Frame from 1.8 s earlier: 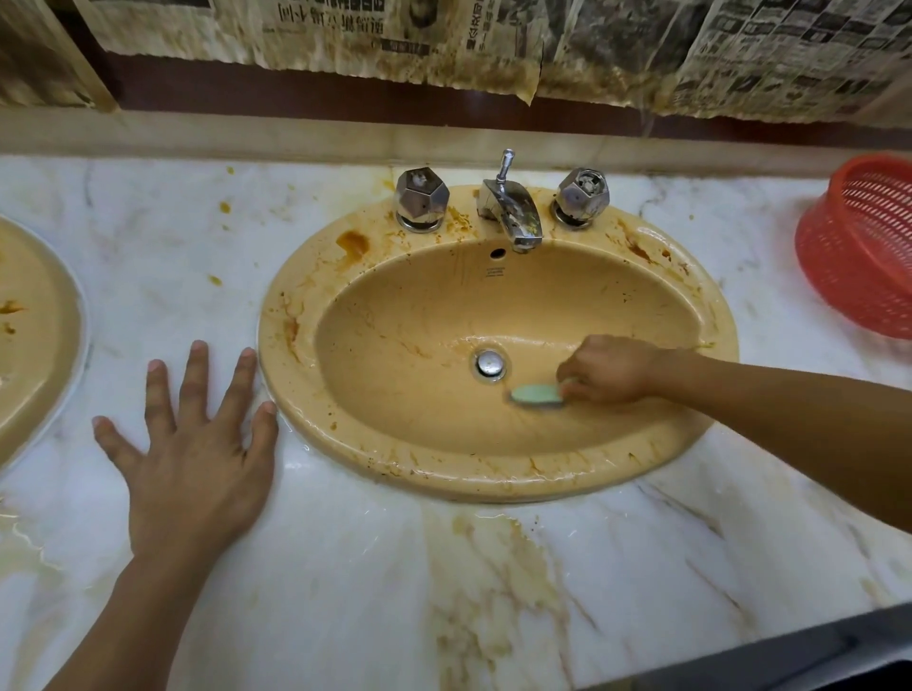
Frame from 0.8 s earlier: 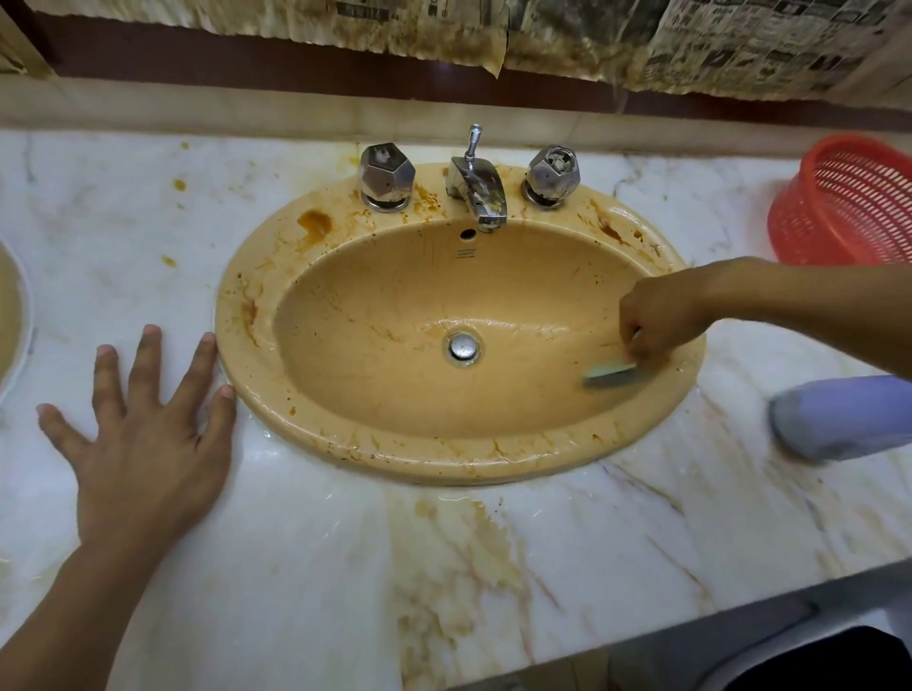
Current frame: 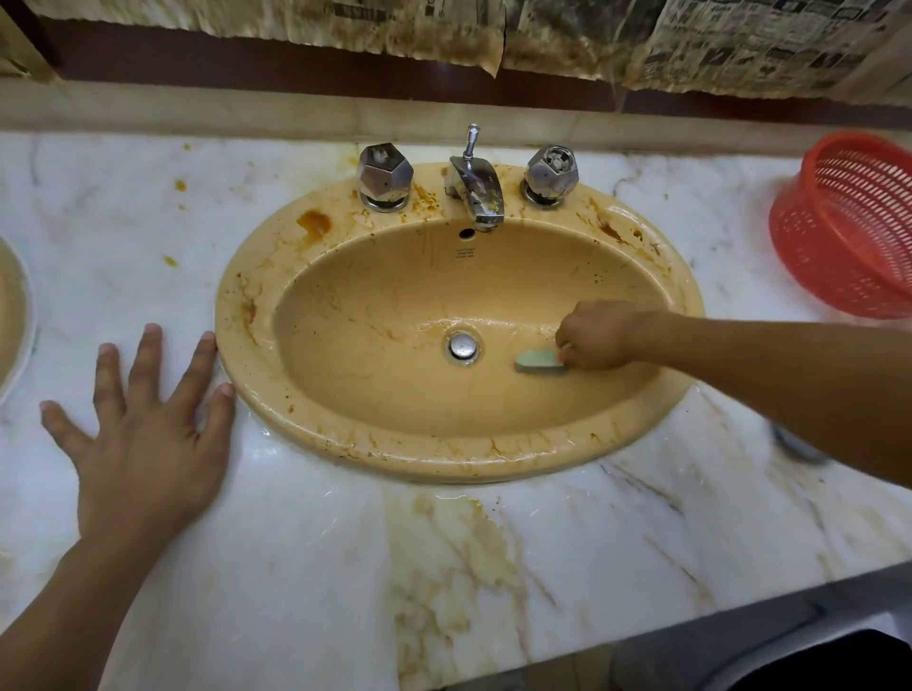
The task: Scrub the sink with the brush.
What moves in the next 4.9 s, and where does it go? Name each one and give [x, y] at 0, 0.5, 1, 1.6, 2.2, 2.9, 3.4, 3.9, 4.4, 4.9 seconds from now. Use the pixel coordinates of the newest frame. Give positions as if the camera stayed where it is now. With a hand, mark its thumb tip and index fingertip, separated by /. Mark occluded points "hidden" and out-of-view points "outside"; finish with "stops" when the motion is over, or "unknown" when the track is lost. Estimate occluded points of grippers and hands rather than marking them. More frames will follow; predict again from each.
light green scrub brush: [542, 360] [538, 412] [623, 371] [582, 301] [625, 350] [601, 295] [554, 283] [584, 336] [608, 349] [550, 390]
right hand: [559, 361]/[570, 365] [562, 409]/[582, 418] [652, 368]/[680, 364] [615, 293]/[624, 295] [646, 329]/[659, 325] [643, 281]/[642, 284] [596, 281]/[598, 286] [613, 325]/[628, 326] [625, 345]/[663, 340] [568, 392]/[588, 393]

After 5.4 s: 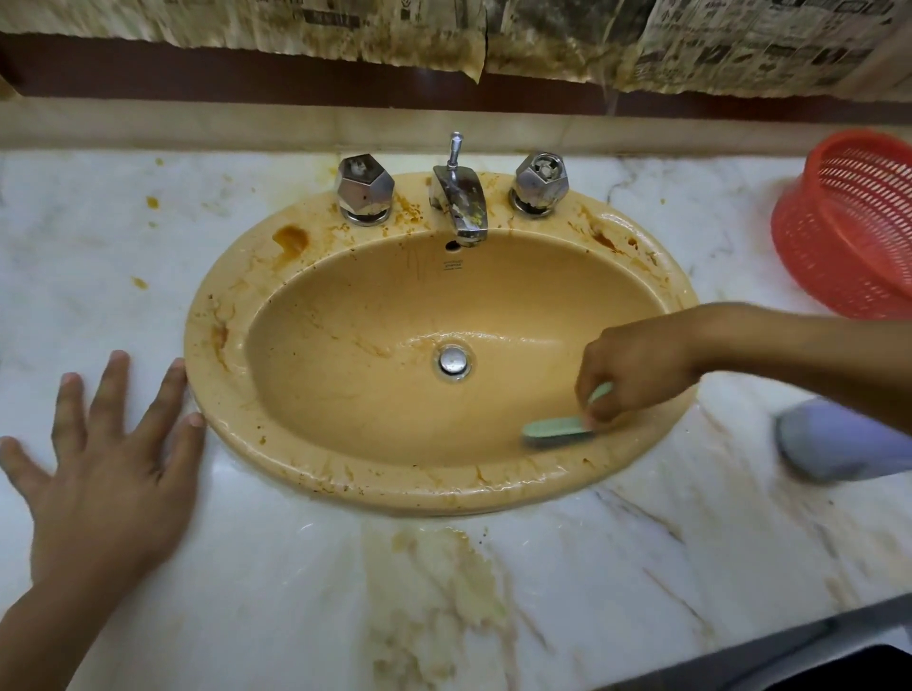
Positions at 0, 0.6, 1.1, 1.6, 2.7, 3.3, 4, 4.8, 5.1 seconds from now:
light green scrub brush: [560, 427] [629, 322] [557, 262] [529, 338] [492, 317] [472, 287] [437, 336] [408, 311] [423, 286]
left hand: [181, 419]/[166, 367] [181, 417]/[167, 367] [179, 418]/[168, 368] [181, 416]/[169, 363] [331, 346]/[340, 337] [459, 304]/[452, 339] [420, 333]/[406, 326] [383, 318]/[380, 299] [388, 296]/[381, 288]
right hand: [589, 429]/[602, 435] [658, 315]/[676, 310] [611, 250]/[584, 236] [564, 336]/[571, 339] [532, 356]/[516, 364] [708, 337]/[708, 303] [742, 344]/[762, 309] stops

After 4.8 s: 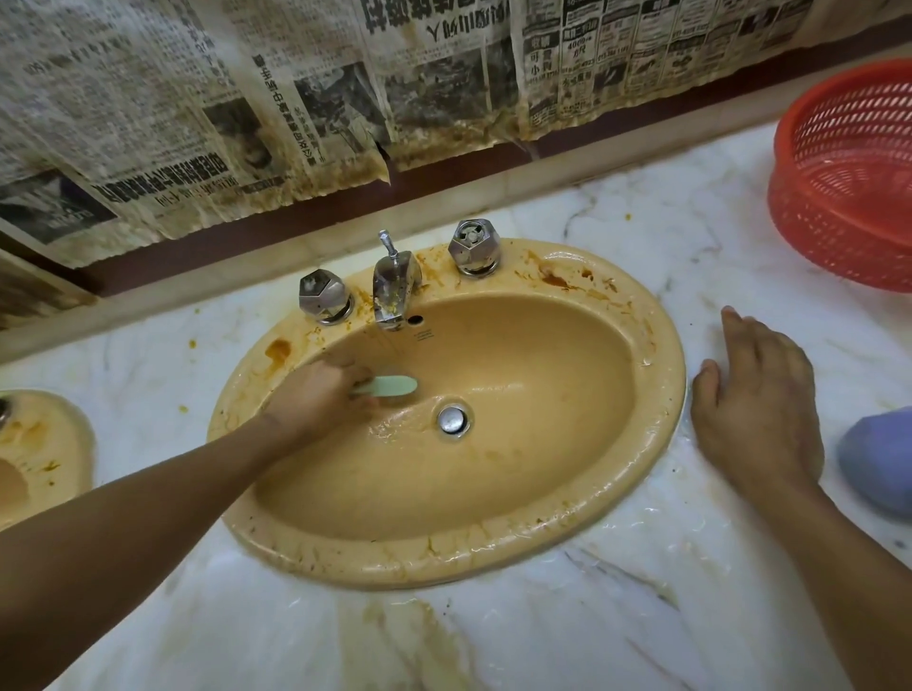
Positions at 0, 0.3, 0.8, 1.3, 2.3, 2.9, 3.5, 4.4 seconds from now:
light green scrub brush: [390, 386] [398, 361] [367, 389] [357, 371] [431, 407] [504, 459] [427, 511] [369, 518]
left hand: [366, 398]/[364, 381] [367, 378]/[359, 373] [315, 408]/[320, 399] [290, 392]/[311, 376] [412, 411]/[398, 414] [488, 468]/[475, 467] [406, 521]/[392, 514] [343, 519]/[324, 512]
right hand: [719, 364]/[743, 315] [721, 364]/[745, 316] [705, 366]/[725, 325] stops

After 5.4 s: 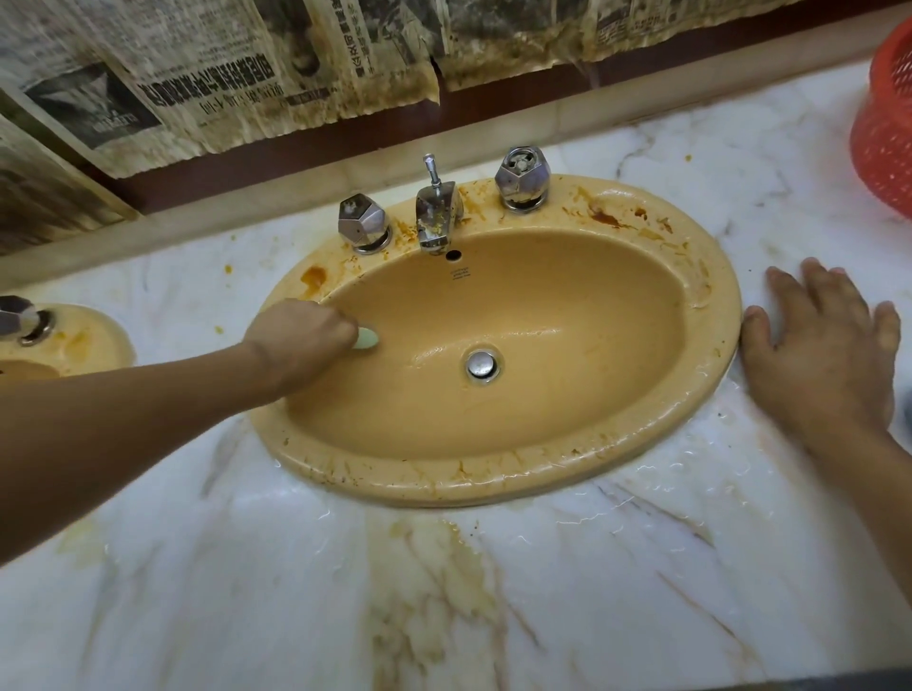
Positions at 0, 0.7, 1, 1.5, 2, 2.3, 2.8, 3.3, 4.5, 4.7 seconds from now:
light green scrub brush: [365, 338] [341, 380] [375, 384] [345, 361] [359, 295] [450, 266] [418, 281] [320, 399] [425, 438] [435, 381]
left hand: [327, 342]/[331, 338] [309, 356]/[311, 363] [349, 380]/[349, 372] [303, 345]/[326, 340] [281, 288]/[312, 279] [385, 265]/[408, 258] [355, 279]/[378, 268] [298, 386]/[284, 381] [416, 434]/[394, 428] [418, 390]/[406, 388]

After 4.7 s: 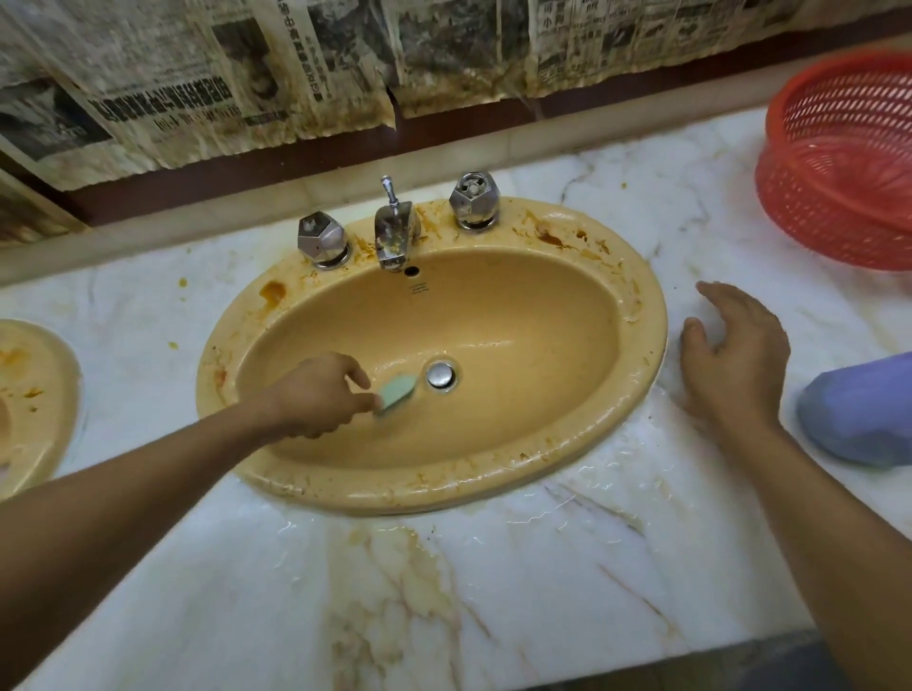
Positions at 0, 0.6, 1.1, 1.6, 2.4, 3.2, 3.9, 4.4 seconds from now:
light green scrub brush: [393, 392] [486, 282] [447, 279] [543, 349] [585, 256] [467, 181] [507, 231] [468, 161]
left hand: [377, 401]/[366, 399] [437, 390]/[436, 345] [162, 475]/[156, 451] [176, 464]/[149, 425] [176, 410]/[188, 382] [177, 395]/[191, 375] [178, 402]/[199, 378] [176, 405]/[197, 378]
right hand: [694, 320]/[699, 287] [500, 319]/[505, 323] [485, 261]/[460, 239] [578, 336]/[589, 342] [604, 280]/[607, 263] [490, 194]/[489, 180] [531, 239]/[524, 221] [493, 172]/[491, 167]

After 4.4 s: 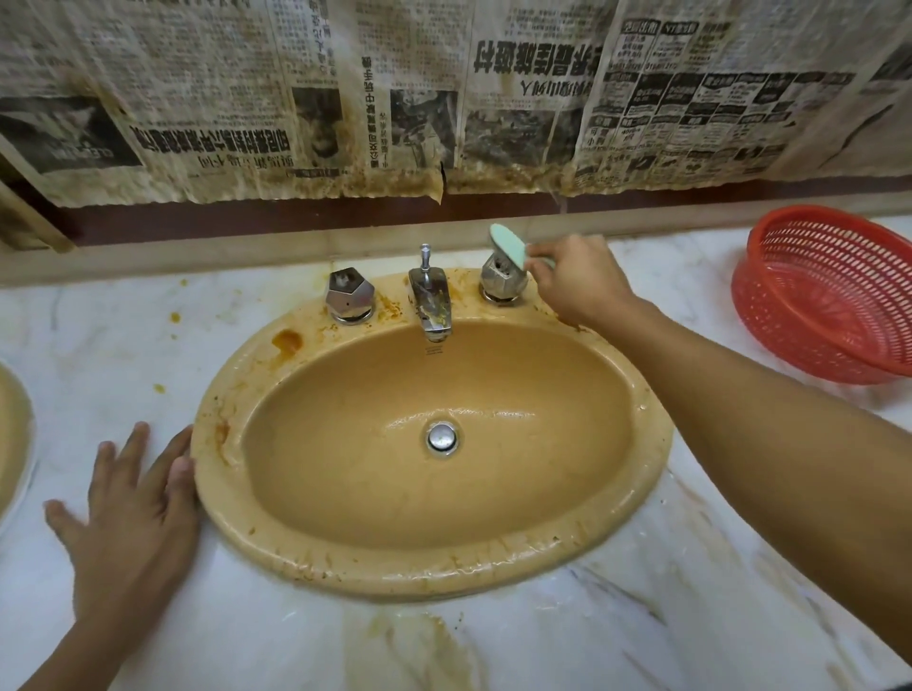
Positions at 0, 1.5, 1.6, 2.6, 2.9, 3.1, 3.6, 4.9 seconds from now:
light green scrub brush: [510, 246] [462, 287] [463, 294] [486, 235] [484, 261] [475, 265] [535, 259] [466, 285]
right hand: [535, 261]/[529, 254] [493, 296]/[486, 293] [499, 302]/[489, 298] [520, 222]/[506, 220] [522, 244]/[496, 244] [510, 249]/[483, 249] [559, 255]/[540, 248] [487, 305]/[479, 299]

